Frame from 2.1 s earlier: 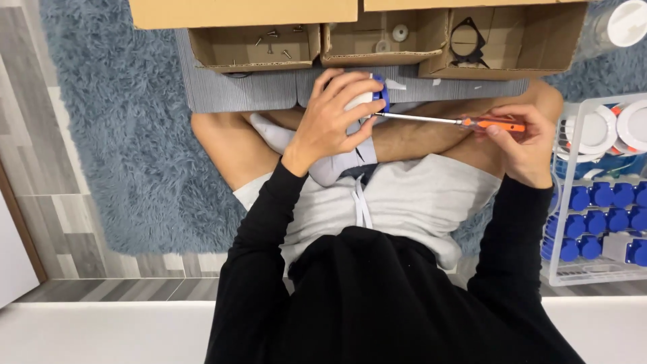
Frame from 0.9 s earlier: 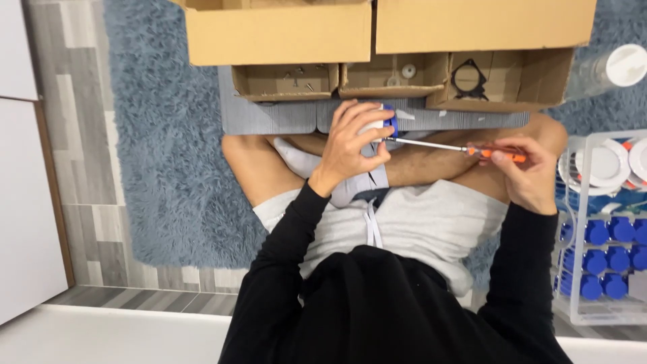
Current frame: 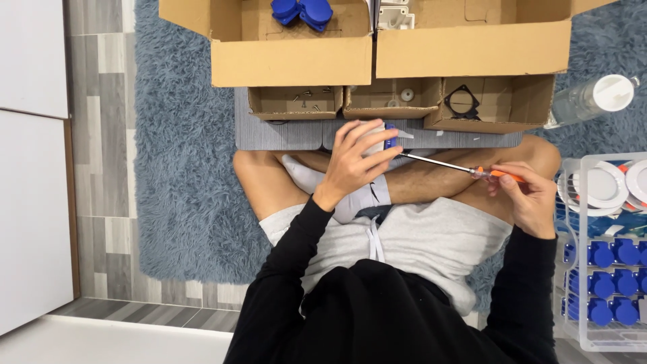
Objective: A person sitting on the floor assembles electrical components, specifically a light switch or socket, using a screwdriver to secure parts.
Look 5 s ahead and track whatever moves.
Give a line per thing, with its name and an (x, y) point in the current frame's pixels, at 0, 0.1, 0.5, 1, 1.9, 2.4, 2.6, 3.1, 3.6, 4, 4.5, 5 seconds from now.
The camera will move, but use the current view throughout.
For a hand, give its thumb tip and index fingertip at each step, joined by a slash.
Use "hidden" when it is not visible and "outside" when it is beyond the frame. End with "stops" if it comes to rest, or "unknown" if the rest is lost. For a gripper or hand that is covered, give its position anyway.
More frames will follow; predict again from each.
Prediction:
orange-handled screwdriver: (468, 170) (468, 170) (431, 172) (494, 192) (390, 165) (380, 168) (379, 167) (381, 163) (382, 165) (382, 167) stops
blue socket with flip lid and black back: (390, 136) (392, 136) (391, 144) (391, 144) (393, 131) (391, 130) (391, 130) (387, 132) (391, 196) (389, 204) (356, 193) (345, 185)
white plastic socket housing: (373, 136) (372, 136) (371, 141) (371, 141) (375, 127) (381, 121) (381, 117) (383, 122) (385, 128) stops
black rubber gasket: hidden hidden hidden hidden hidden hidden hidden hidden hidden (396, 189) (522, 95) (477, 79)
small metal screw: hidden (396, 154) (311, 96) hidden hidden hidden hidden hidden hidden hidden hidden hidden
left hand: (390, 156)/(402, 149) (389, 153)/(399, 148) (316, 99)/(308, 103) (267, 173)/(262, 177) (385, 158)/(400, 127) (382, 146)/(402, 120) (386, 146)/(400, 120) (395, 148)/(400, 119) (401, 213)/(399, 187) (399, 218)/(394, 195) (367, 199)/(349, 179) (353, 193)/(334, 169)
right hand: (501, 178)/(496, 169) (501, 178)/(495, 169) (454, 178)/(457, 168) (517, 201)/(536, 194) (401, 181)/(392, 181) (384, 198)/(376, 185) (379, 198)/(374, 181) (376, 199)/(374, 180) (415, 174)/(410, 162) (404, 180)/(398, 181) (541, 98)/(542, 96) (404, 178)/(400, 162)

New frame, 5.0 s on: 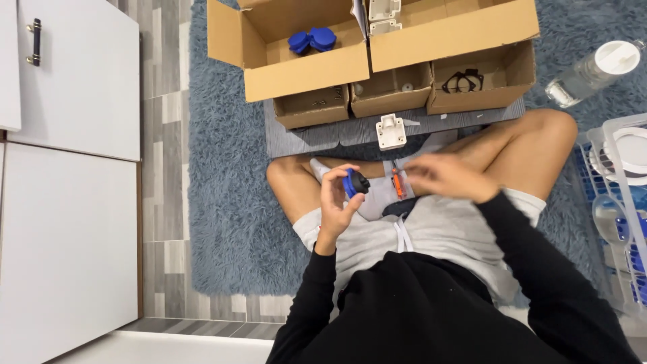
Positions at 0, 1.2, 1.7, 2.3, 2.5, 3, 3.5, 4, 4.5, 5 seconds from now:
orange-handled screwdriver: (394, 168) (444, 194) (437, 198) (431, 197) (430, 198) (427, 200) (430, 205) (428, 205) (422, 203) (423, 201)
left hand: (365, 195)/(346, 176) (341, 188)/(339, 162) (368, 187)/(358, 169) (368, 189)/(359, 173) (369, 186)/(361, 175) (369, 186)/(363, 176) (366, 186)/(361, 177) (365, 184)/(361, 175) stops
right hand: (414, 179)/(409, 166) (462, 208)/(461, 191) (461, 208)/(467, 195) (452, 205)/(454, 198) (452, 205)/(455, 204) (449, 203)/(448, 204) (444, 218)/(445, 202) (448, 213)/(441, 207) (435, 214)/(438, 201) (438, 210)/(442, 197)

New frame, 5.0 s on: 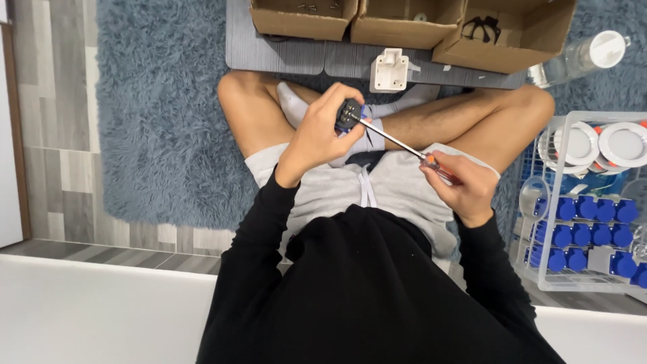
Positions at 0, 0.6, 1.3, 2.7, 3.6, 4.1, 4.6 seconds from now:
orange-handled screwdriver: (419, 155) (417, 160) (416, 158) (413, 156) (391, 148) (372, 125) (347, 120)
blue socket with flip lid and black back: (350, 115) (353, 116) (352, 120) (347, 110) (306, 102) (347, 123) (379, 152)
left hand: (364, 124)/(363, 104) (364, 127)/(370, 104) (361, 128)/(368, 106) (353, 123)/(361, 94) (329, 107)/(313, 84) (364, 135)/(345, 110) (373, 130)/(390, 135)
right hand: (425, 166)/(433, 154) (421, 175)/(429, 162) (424, 169)/(422, 161) (418, 170)/(423, 158) (398, 157)/(395, 149) (380, 154)/(380, 130) (367, 170)/(385, 131)

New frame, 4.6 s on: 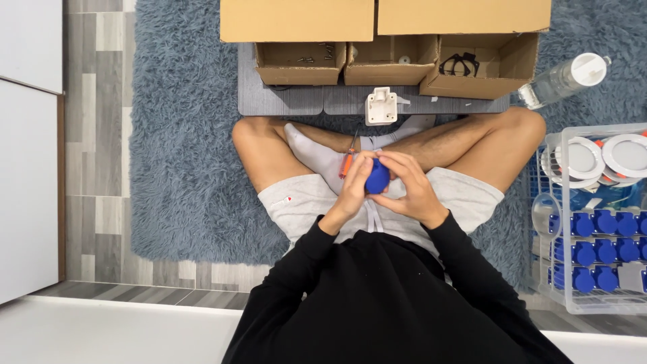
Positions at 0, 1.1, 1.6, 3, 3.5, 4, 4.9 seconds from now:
blue socket with flip lid and black back: (376, 176) (386, 184) (366, 183) (372, 162) (349, 126) hidden hidden
left hand: (369, 157)/(385, 160) (373, 170)/(389, 182) (353, 163)/(374, 165) (377, 173)/(366, 136) (354, 125)/(351, 99) (302, 25)/(302, 19) (401, 124)/(375, 86)
right hand: (367, 193)/(379, 157) (417, 159)/(407, 165) (359, 201)/(374, 169) (388, 160)/(386, 144) (400, 153)/(398, 142) (417, 141)/(418, 130) (407, 113)/(406, 104)

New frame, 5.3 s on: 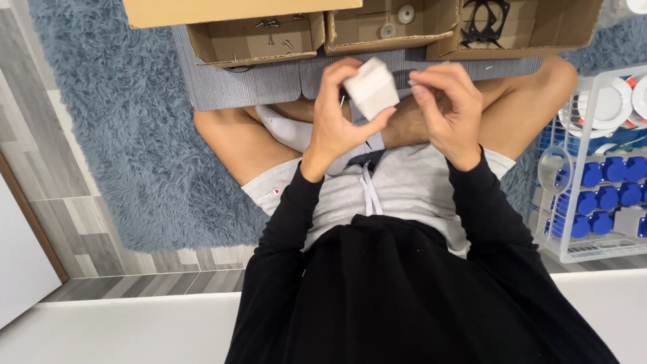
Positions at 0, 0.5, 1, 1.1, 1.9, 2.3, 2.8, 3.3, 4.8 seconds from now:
small translucent plastic piece: (412, 82) (394, 79) hidden hidden hidden hidden hidden hidden hidden
left hand: (390, 109)/(354, 73) (384, 100)/(365, 58) (389, 100)/(369, 58) (390, 102)/(371, 59) (391, 104)/(374, 60) (391, 102)/(374, 59) (389, 97)/(371, 57) (380, 99)/(365, 56) (385, 105)/(370, 66)
right hand: (414, 88)/(412, 76) (397, 86)/(395, 75) (394, 86)/(392, 84) (394, 87)/(390, 84) (397, 91)/(395, 90) (395, 87)/(393, 87) (396, 83)/(395, 82) (373, 69)/(370, 61) (369, 75)/(368, 72)

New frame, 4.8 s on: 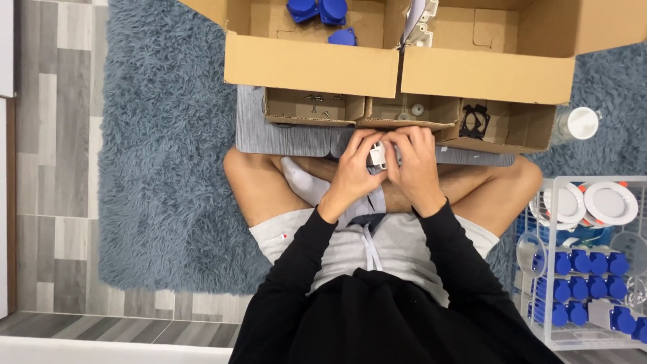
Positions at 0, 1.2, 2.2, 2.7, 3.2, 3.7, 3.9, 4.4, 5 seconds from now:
white plastic socket housing: (379, 154) (381, 153) (386, 150) (386, 147) (386, 150) (380, 169) (383, 188) (395, 196) (387, 190)
left hand: (393, 167)/(386, 136) (391, 167)/(386, 135) (394, 167)/(384, 134) (389, 165)/(385, 132) (390, 168)/(388, 135) (397, 179)/(385, 140) (391, 192)/(388, 159) (390, 215)/(392, 184) (388, 212)/(383, 174)
right hand: (386, 141)/(385, 139) (388, 146)/(386, 145) (403, 160)/(401, 154) (393, 162)/(391, 157) (396, 160)/(393, 159) (421, 160)/(421, 158) (413, 153)/(409, 152) (405, 195)/(397, 167) (391, 206)/(399, 164)

